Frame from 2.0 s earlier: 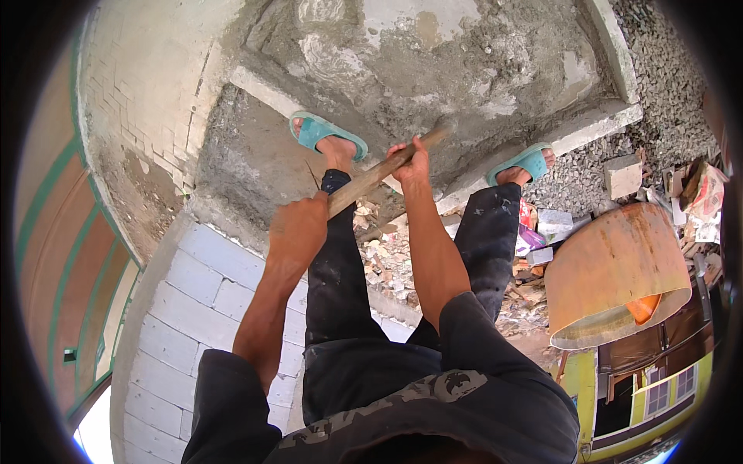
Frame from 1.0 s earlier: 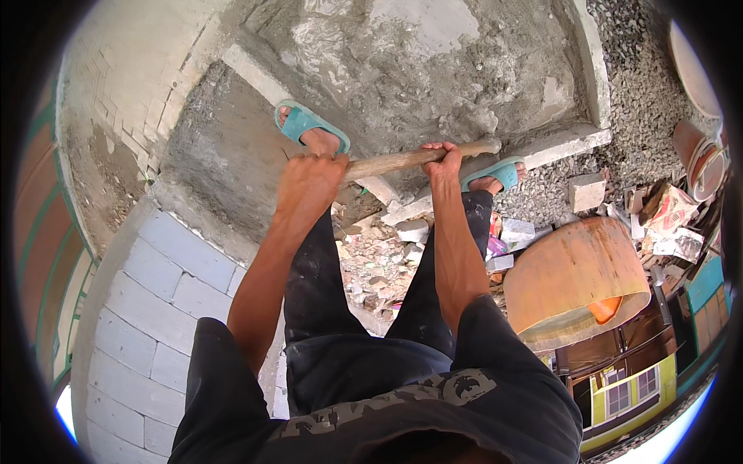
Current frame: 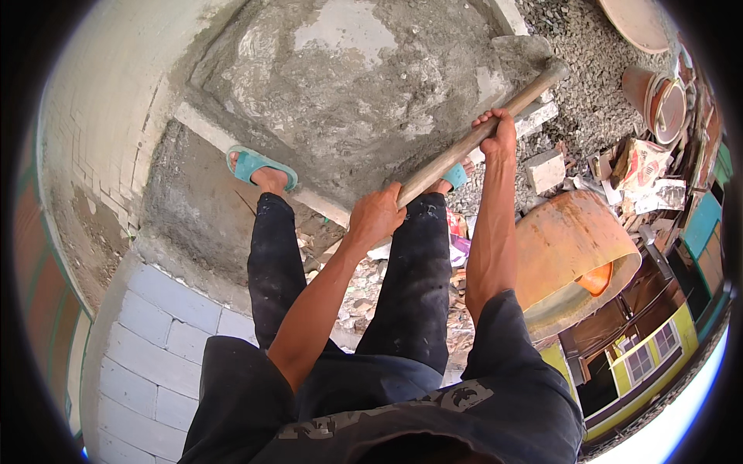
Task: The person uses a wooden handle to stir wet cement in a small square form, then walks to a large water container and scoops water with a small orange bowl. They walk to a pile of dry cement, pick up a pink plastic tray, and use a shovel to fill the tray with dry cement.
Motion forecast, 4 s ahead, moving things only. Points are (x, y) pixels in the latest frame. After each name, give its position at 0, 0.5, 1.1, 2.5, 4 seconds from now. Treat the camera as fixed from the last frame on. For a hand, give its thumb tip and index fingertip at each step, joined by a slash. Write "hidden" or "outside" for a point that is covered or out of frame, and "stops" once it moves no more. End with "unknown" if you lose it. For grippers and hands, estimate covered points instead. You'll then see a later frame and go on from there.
wooden-handled hoe: (476, 136) (400, 158) (490, 139) (408, 135) (287, 163)
left hand: (403, 208)/(395, 197) (353, 284)/(343, 277) (449, 196)/(440, 188) (331, 228)/(325, 214) (227, 270)/(221, 260)
right hand: (494, 109)/(492, 111) (384, 170)/(387, 171) (495, 115)/(494, 117) (416, 109)/(419, 110) (292, 146)/(292, 149)

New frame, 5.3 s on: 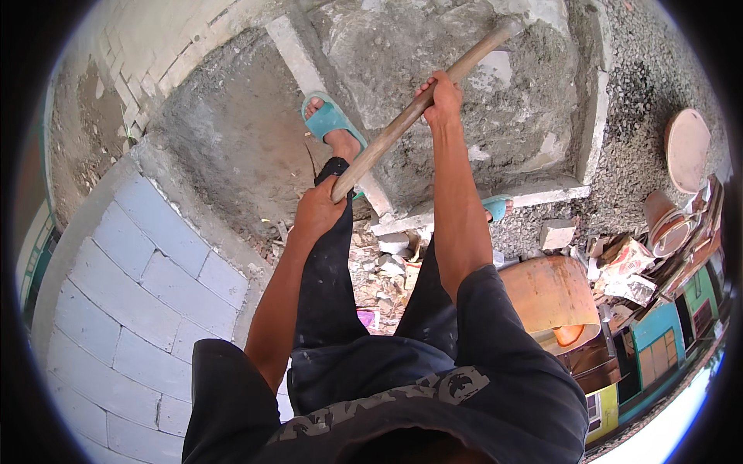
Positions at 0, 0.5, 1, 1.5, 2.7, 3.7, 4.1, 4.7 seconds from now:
wooden-handled hoe: (420, 103) (419, 161) (534, 168) (473, 155) (467, 168) (492, 171) (501, 152) (510, 124)
left hand: (345, 198)/(338, 187) (390, 264)/(384, 255) (446, 237)/(442, 224) (407, 243)/(402, 233) (381, 234)/(376, 218) (470, 207)/(479, 183) (484, 180)/(492, 162) (489, 118)/(489, 102)
right hand: (433, 73)/(436, 77) (416, 144)/(419, 147) (536, 148)/(537, 152) (468, 140)/(470, 144) (462, 148)/(457, 159) (474, 150)/(467, 149) (476, 127)/(467, 125) (490, 100)/(481, 102)

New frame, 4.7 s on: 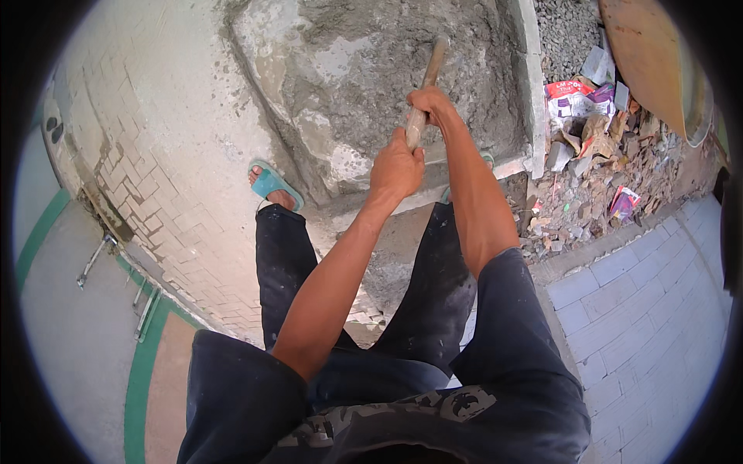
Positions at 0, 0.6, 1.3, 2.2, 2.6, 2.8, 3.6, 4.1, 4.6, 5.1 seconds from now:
wooden-handled hoe: (425, 93) (380, 172) (349, 175) (318, 167) (359, 189) (341, 163) (361, 206) (385, 214) (395, 169) (377, 158)
left hand: (413, 152)/(399, 142) (361, 276)/(354, 266) (359, 271)/(355, 261) (352, 243)/(348, 240) (382, 295)/(379, 289) (366, 260)/(363, 252) (386, 283)/(379, 279) (331, 304)/(328, 291) (325, 238)/(321, 229) (348, 245)/(341, 237)
right hand: (405, 100)/(409, 103) (356, 170)/(363, 177) (335, 167)/(340, 171) (309, 146)/(314, 150) (342, 193)/(349, 197) (321, 153)/(331, 153) (350, 191)/(352, 194) (380, 200)/(382, 204) (403, 138)/(406, 144) (383, 127)/(384, 131)

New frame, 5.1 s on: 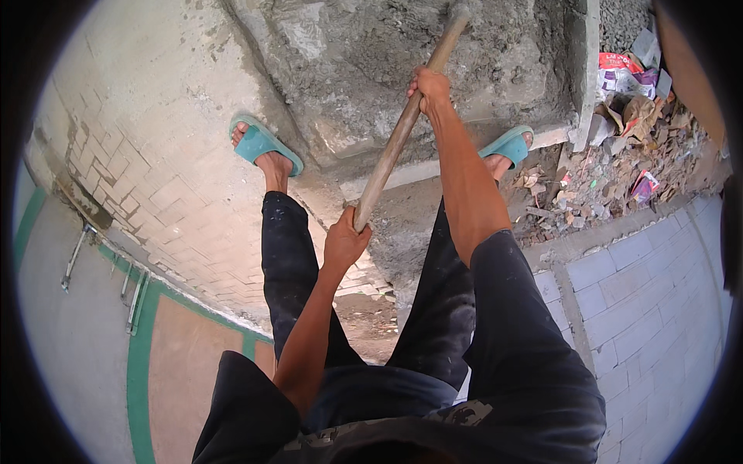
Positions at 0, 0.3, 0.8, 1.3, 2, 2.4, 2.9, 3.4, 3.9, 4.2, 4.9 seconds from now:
wooden-handled hoe: (412, 110) (399, 168) (406, 29) (405, 158) (344, 28) (394, 133) outside (357, 91) (459, 159) (491, 68) (406, 158)
left hand: (371, 228)/(360, 217) (359, 297)/(352, 289) (383, 155)/(374, 147) (380, 293)/(372, 286) (369, 156)/(363, 147) (401, 268)/(394, 259) (343, 99)/(336, 98) (419, 200)/(412, 195) (457, 297)/(452, 289) (460, 184)/(451, 173) (404, 301)/(397, 289)
right hand: (418, 71)/(419, 76) (387, 149)/(393, 153) outside (387, 155)/(393, 156) (335, 20)/(344, 18) (380, 146)/(389, 144) outside (339, 79)/(346, 81) (448, 178)/(453, 177) (480, 25)/(480, 29) (392, 159)/(399, 160)

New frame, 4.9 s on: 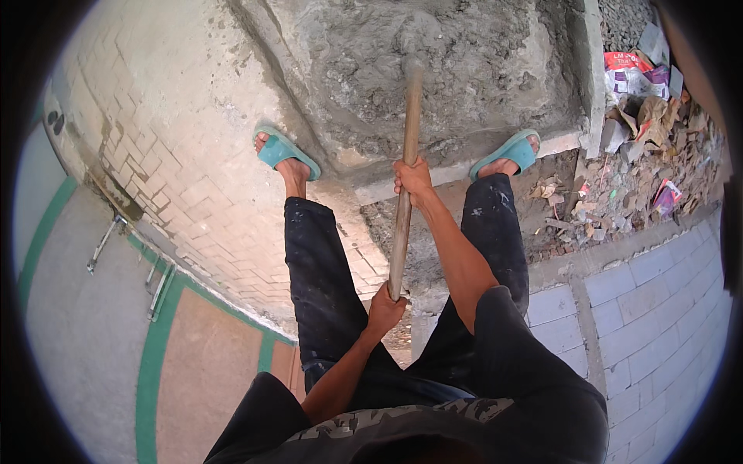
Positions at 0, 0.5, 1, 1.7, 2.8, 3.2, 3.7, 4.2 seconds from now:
wooden-handled hoe: (409, 162) (516, 127) (420, 160) (418, 159) (426, 154) (332, 36) (342, 85) (442, 164)
left hand: (404, 299)/(399, 288) (454, 231)/(448, 218) (354, 258)/(349, 248) (368, 282)/(357, 275) (399, 290)/(393, 284) (354, 177)/(345, 173) (395, 185)/(389, 179) (464, 289)/(456, 281)
right hand: (396, 164)/(403, 164) (512, 95)/(516, 102) (419, 139)/(422, 142) (400, 149)/(407, 151) (410, 159)/(418, 158) (317, 23)/(327, 21) (330, 66)/(334, 70) (422, 143)/(427, 148)

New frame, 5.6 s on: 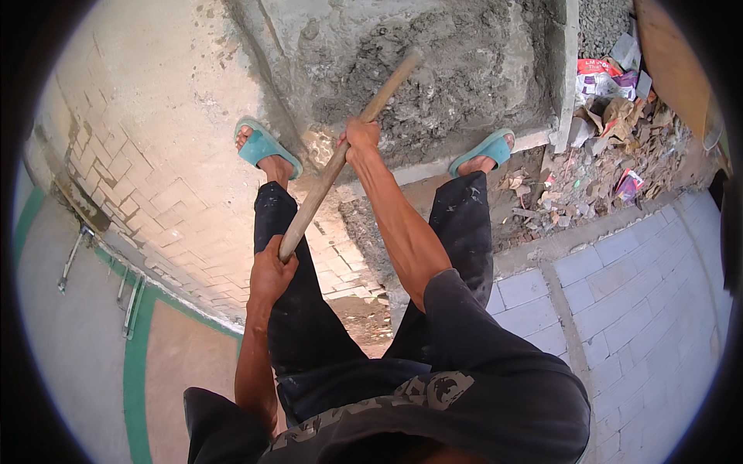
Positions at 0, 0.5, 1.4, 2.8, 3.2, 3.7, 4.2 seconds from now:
wooden-handled hoe: (352, 142) (390, 73) (357, 90) (392, 126) (441, 102) (446, 174) (468, 161)
left hand: (294, 256)/(287, 249) (378, 199)/(368, 193) (383, 214)/(375, 210) (289, 228)/(284, 217) (413, 204)/(403, 198) (392, 298)/(385, 289) (430, 228)/(422, 217)
right hand: (349, 119)/(354, 122) (381, 48)/(383, 52) (342, 65)/(346, 70) (382, 105)/(390, 108) (433, 70)/(434, 74) (436, 170)/(439, 173) (467, 127)/(465, 128)

